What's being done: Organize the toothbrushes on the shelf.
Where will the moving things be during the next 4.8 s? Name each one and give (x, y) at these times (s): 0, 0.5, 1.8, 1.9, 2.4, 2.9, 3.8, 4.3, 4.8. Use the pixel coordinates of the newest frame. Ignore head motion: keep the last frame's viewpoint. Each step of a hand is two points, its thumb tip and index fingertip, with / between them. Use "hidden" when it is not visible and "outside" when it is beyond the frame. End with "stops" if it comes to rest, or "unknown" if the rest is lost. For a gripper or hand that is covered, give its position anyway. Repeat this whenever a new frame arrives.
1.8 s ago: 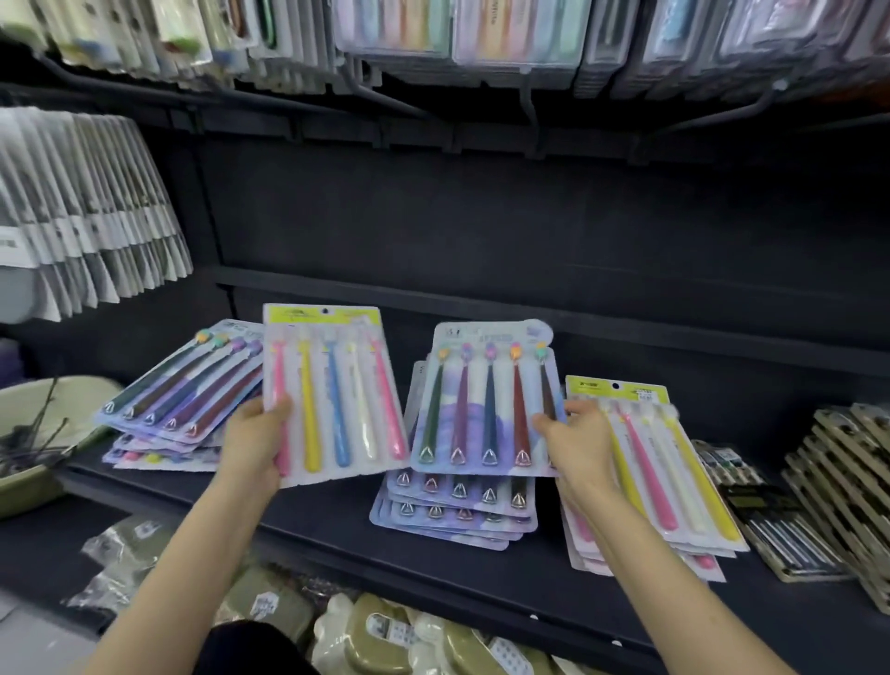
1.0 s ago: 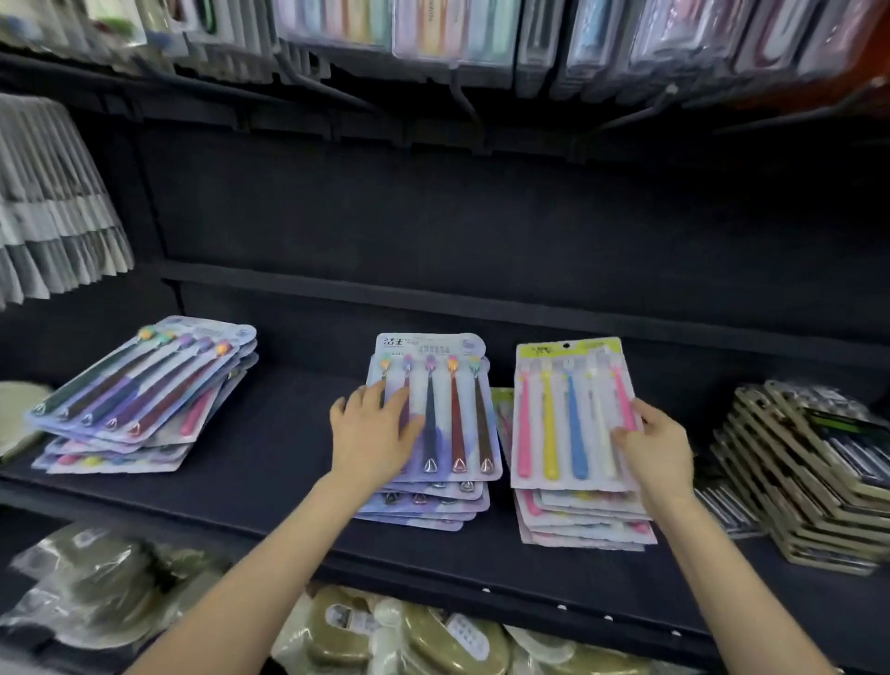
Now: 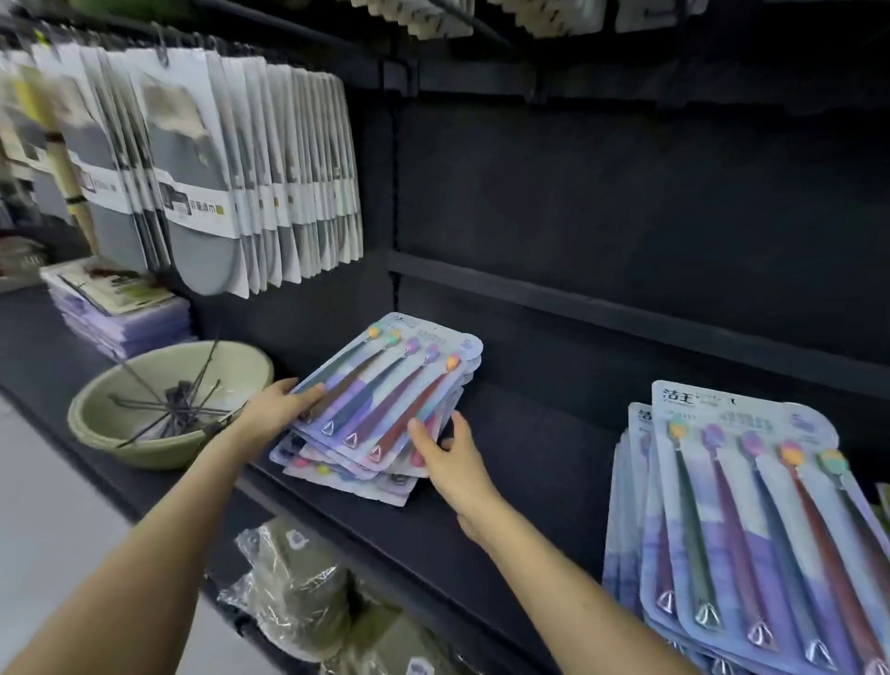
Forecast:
bunch of purple toothbrush packs: (389, 387) (445, 434) (570, 526) (590, 512) (741, 507) (785, 525) (846, 535) stops
yellow-topped toothbrush pack: hidden hidden (445, 467) (445, 467) (445, 467) (469, 483) (859, 497) outside outside
left hand: (336, 388)/(311, 398) (390, 448)/(380, 435) (480, 489)/(485, 513) (490, 475)/(493, 496) (454, 514)/(398, 515) (433, 511)/(398, 529) (859, 588)/(796, 522) (829, 604)/(749, 540) (411, 516)/(358, 528)
right hand: (406, 418)/(429, 402) (478, 492)/(465, 461) (630, 539)/(656, 505) (653, 541)/(673, 502) (854, 554)/(842, 479) (703, 562)/(726, 497) outside outside (552, 573)/(553, 517)

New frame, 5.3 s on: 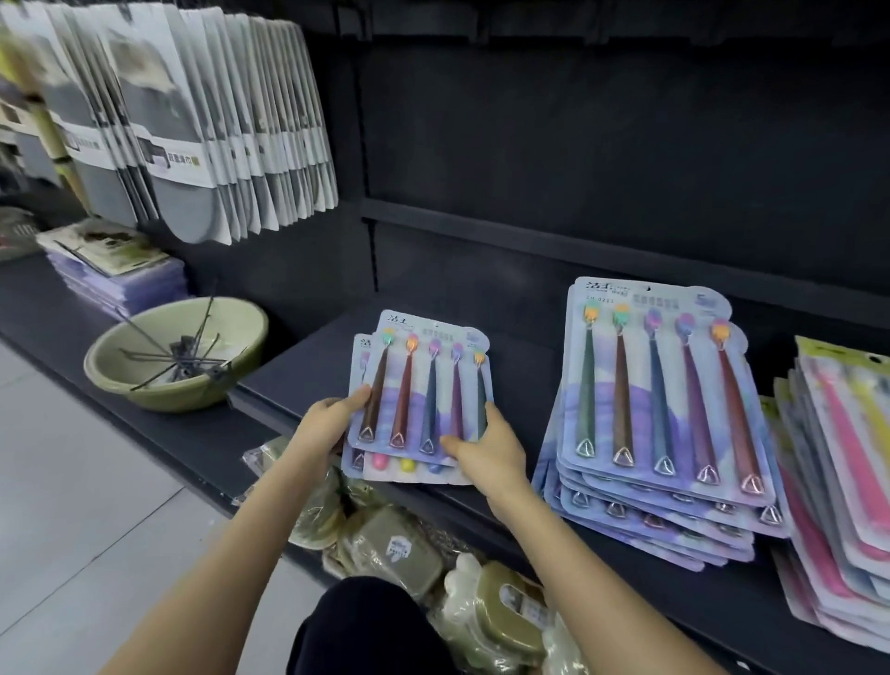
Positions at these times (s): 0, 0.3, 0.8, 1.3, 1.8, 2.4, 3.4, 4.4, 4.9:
purple toothbrush pack: (421, 390) (397, 368) (591, 253) (791, 387) outside outside hidden hidden hidden
yellow-topped toothbrush pack: (403, 469) (387, 473) (436, 355) (503, 292) (646, 325) outside outside stops
purple toothbrush pack: (359, 390) (327, 365) (365, 326) (395, 267) (503, 293) (740, 381) (655, 352) hidden hidden
left hand: (370, 386)/(367, 411) (328, 373)/(352, 377) (402, 357)/(410, 338) (467, 326)/(443, 287) (606, 355)/(571, 312) (772, 389)/(778, 373) (607, 359)/(597, 341) outside outside
right hand: (442, 437)/(468, 406) (422, 434)/(460, 378) (578, 341)/(642, 268) (732, 414)/(774, 358) (821, 384)/(775, 392) outside (657, 408)/(648, 359) (389, 519)/(393, 468) (343, 631)/(330, 588)

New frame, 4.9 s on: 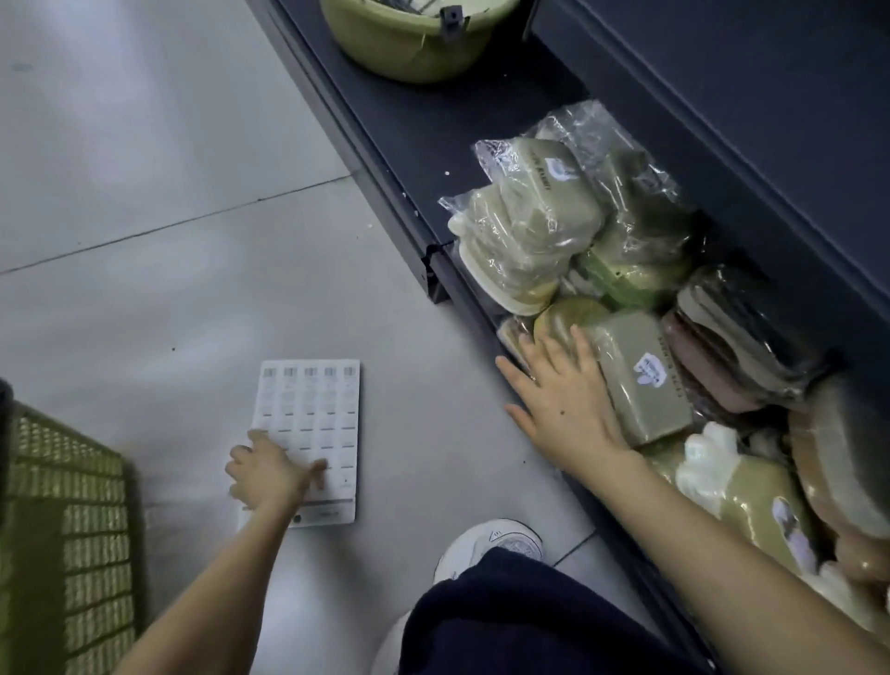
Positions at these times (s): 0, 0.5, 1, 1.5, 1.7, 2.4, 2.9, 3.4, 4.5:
yellow-topped toothbrush pack: (305, 440) (333, 398) (587, 257) hidden hidden hidden hidden hidden hidden
left hand: (329, 464)/(260, 443) (313, 410)/(298, 385) (465, 288)/(488, 250) unknown
right hand: (515, 411)/(514, 361) (518, 390)/(512, 350) outside unknown

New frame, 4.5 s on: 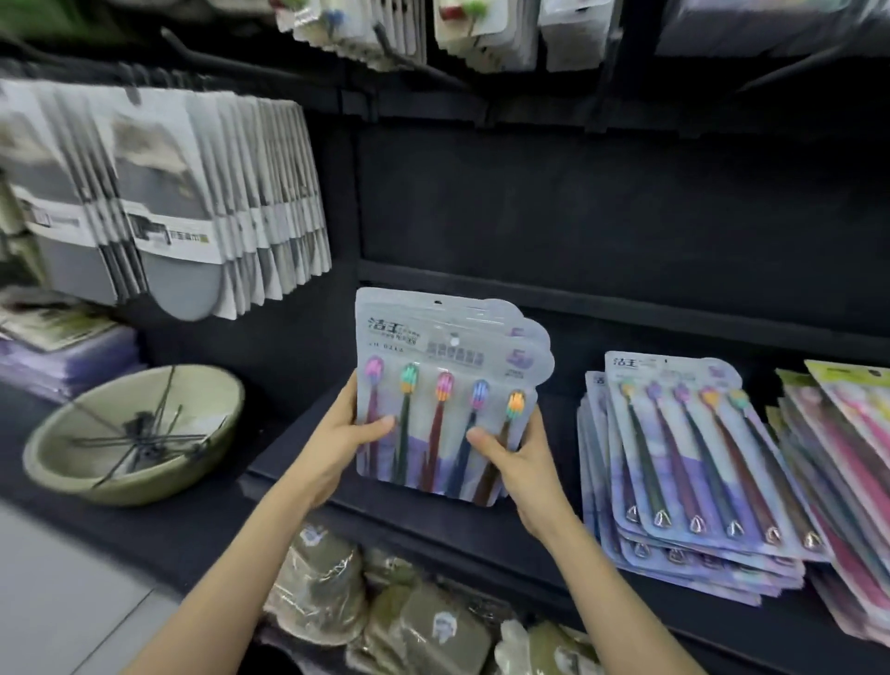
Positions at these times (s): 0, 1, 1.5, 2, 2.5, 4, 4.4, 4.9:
purple toothbrush pack: (702, 452) (702, 452) (702, 452) (702, 452) (702, 452) (733, 390) (575, 354) (386, 375)
purple toothbrush pack: (445, 411) (410, 406) (389, 399) (387, 394) (388, 391) (388, 391) (388, 391) hidden
left hand: (396, 424)/(388, 369) (387, 393)/(379, 394) (380, 382)/(362, 401) (375, 371)/(337, 379) (597, 423)/(588, 432) (645, 412)/(629, 382) (513, 363)/(510, 353) (339, 370)/(328, 384)
right hand: (467, 431)/(491, 391) (434, 394)/(453, 380) (409, 396)/(422, 398) (418, 384)/(447, 390) (722, 468)/(754, 463) (768, 457)/(772, 424) (613, 403)/(611, 384) (408, 396)/(405, 394)

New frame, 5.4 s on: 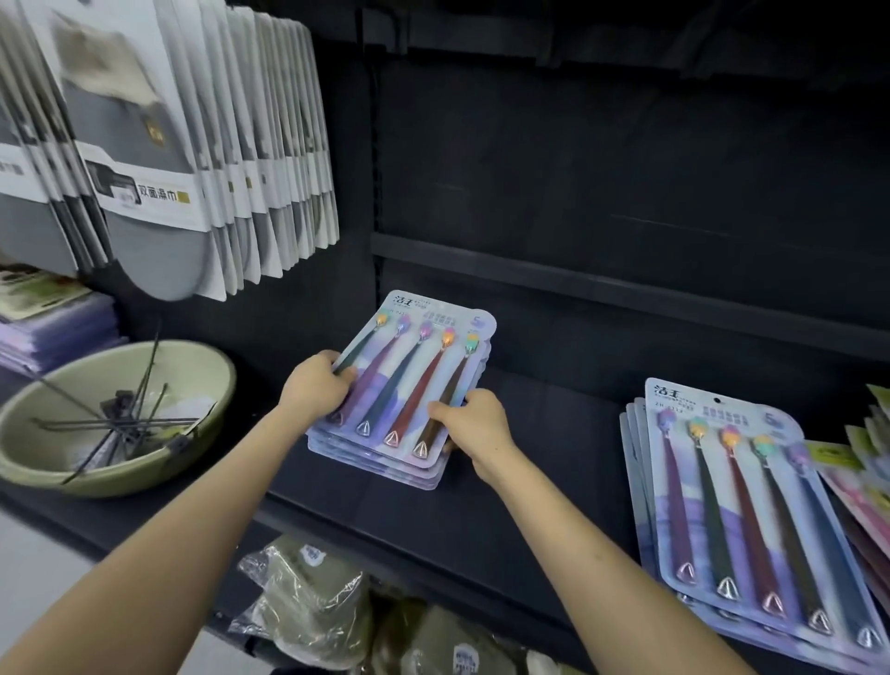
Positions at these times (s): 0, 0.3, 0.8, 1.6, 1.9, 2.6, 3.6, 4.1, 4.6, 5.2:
stack of purple toothbrush packs: (751, 515) (751, 515) (741, 509) (737, 460) (713, 476) (708, 510) (548, 440) (530, 429) (551, 431) (551, 431)
left hand: (351, 366)/(346, 378) (351, 363)/(328, 350) (629, 455)/(595, 467) (680, 450)/(629, 431) (659, 470)/(617, 387) (657, 473)/(609, 451) (424, 342)/(416, 330) (408, 387)/(416, 363) (574, 407)/(553, 382) outside
right hand: (434, 410)/(436, 420) (439, 400)/(443, 411) (789, 522)/(815, 523) (785, 525)/(779, 465) (725, 541)/(732, 465) (741, 483)/(716, 459) (575, 437)/(580, 439) (564, 429)/(564, 426) (738, 465)/(756, 434) outside

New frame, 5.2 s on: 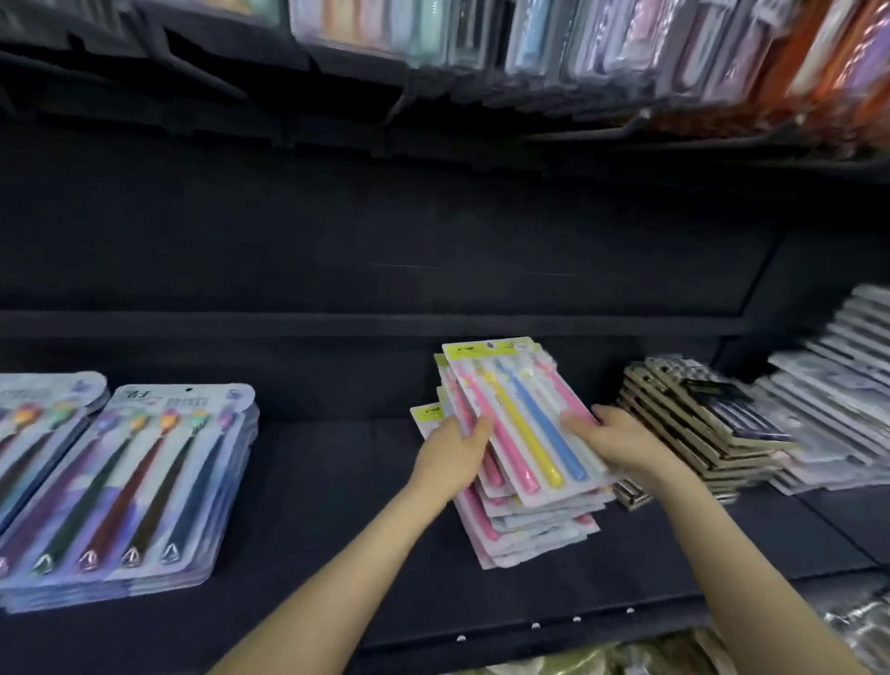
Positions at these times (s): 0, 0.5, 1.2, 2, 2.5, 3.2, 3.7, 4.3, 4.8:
yellow-topped toothbrush pack: (526, 418) (523, 422) (370, 503) (374, 500) (343, 500) (330, 507) (324, 502) (309, 464) (301, 460)
left hand: (490, 410)/(481, 426) (514, 415)/(498, 414) (349, 535)/(311, 468) (359, 517)/(320, 451) (322, 461)/(266, 471) (203, 465)/(192, 463) (252, 534)/(249, 499) (280, 512)/(256, 474) (274, 533)/(259, 494)
right hand: (557, 417)/(577, 421) (539, 412)/(541, 423) (395, 515)/(435, 433) (390, 520)/(420, 452) (364, 466)/(377, 487) (332, 576)/(379, 471) (345, 626)/(358, 506) (319, 561)/(334, 468) (317, 556)/(329, 468)

